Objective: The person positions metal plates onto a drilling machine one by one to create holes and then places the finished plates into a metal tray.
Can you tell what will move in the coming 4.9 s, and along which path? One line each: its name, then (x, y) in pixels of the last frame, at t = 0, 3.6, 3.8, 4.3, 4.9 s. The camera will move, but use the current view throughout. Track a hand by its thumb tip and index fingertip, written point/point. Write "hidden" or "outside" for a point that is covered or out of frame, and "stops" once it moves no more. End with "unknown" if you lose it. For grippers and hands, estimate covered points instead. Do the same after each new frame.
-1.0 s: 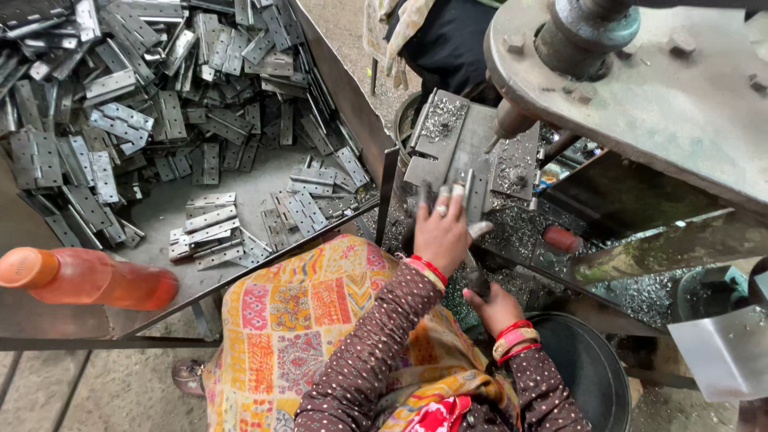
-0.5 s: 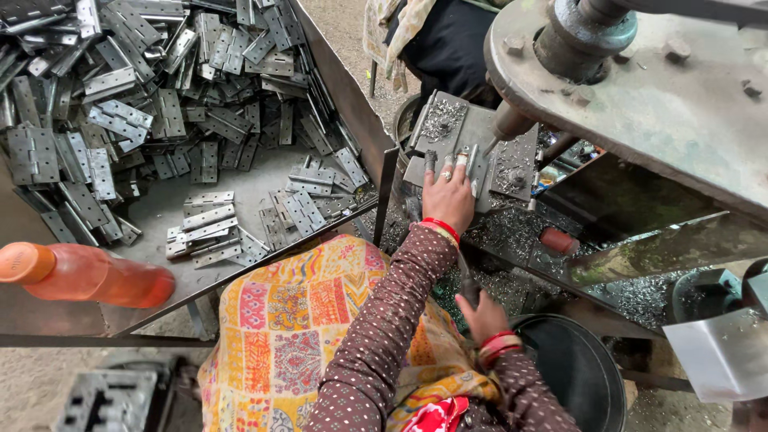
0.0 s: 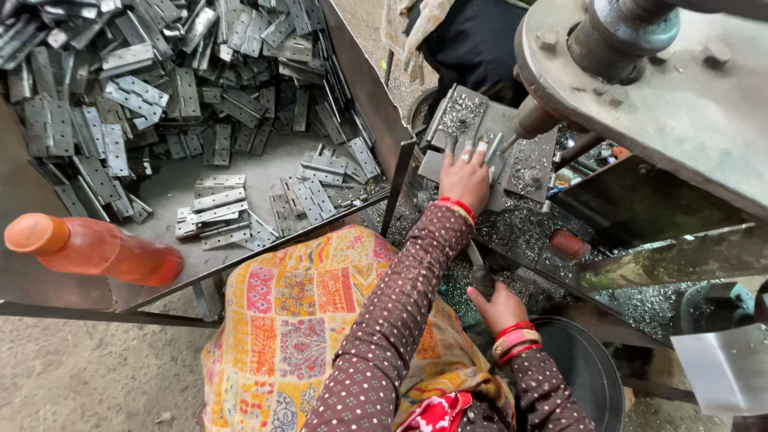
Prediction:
steel hinge plate with holes: (492, 154) hidden hidden (495, 98) (495, 98)
steel hinge plate with holes: hidden (301, 153) (350, 148) (466, 143) (481, 139)
metal drill lever with dark grip: (481, 277) hidden hidden (488, 250) (486, 250)
left hand: (484, 174)/(481, 172) (313, 163)/(298, 159) (360, 173)/(346, 153) (476, 172)/(469, 145) (475, 166)/(473, 157)
right hand: (470, 294)/(491, 298) (431, 249)/(456, 245) (477, 238)/(502, 238) (477, 263)/(493, 260) (474, 262)/(491, 261)

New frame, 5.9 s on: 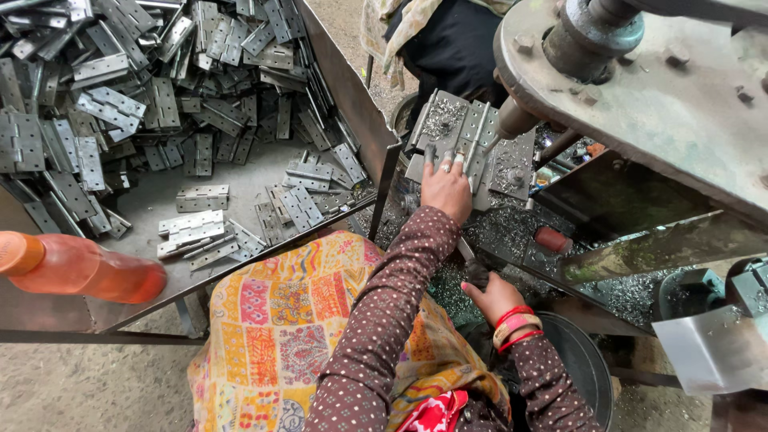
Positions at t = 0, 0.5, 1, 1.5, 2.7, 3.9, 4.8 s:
steel hinge plate with holes: (469, 164) (469, 163) (473, 163) (474, 157) (479, 138) (453, 165) (467, 160)
metal drill lever with dark grip: (474, 271) (469, 280) (471, 277) (461, 292) (461, 292) (470, 278) (464, 283)
left hand: (463, 187)/(459, 181) (462, 185)/(459, 181) (465, 184)/(462, 180) (470, 180)/(467, 175) (469, 168)/(465, 172) (463, 179)/(435, 147) (462, 185)/(460, 178)
right hand: (463, 285)/(484, 284) (458, 292)/(477, 293) (461, 291)/(485, 291) (453, 300)/(469, 302) (452, 301)/(467, 303) (459, 292)/(477, 292) (455, 297)/(471, 299)

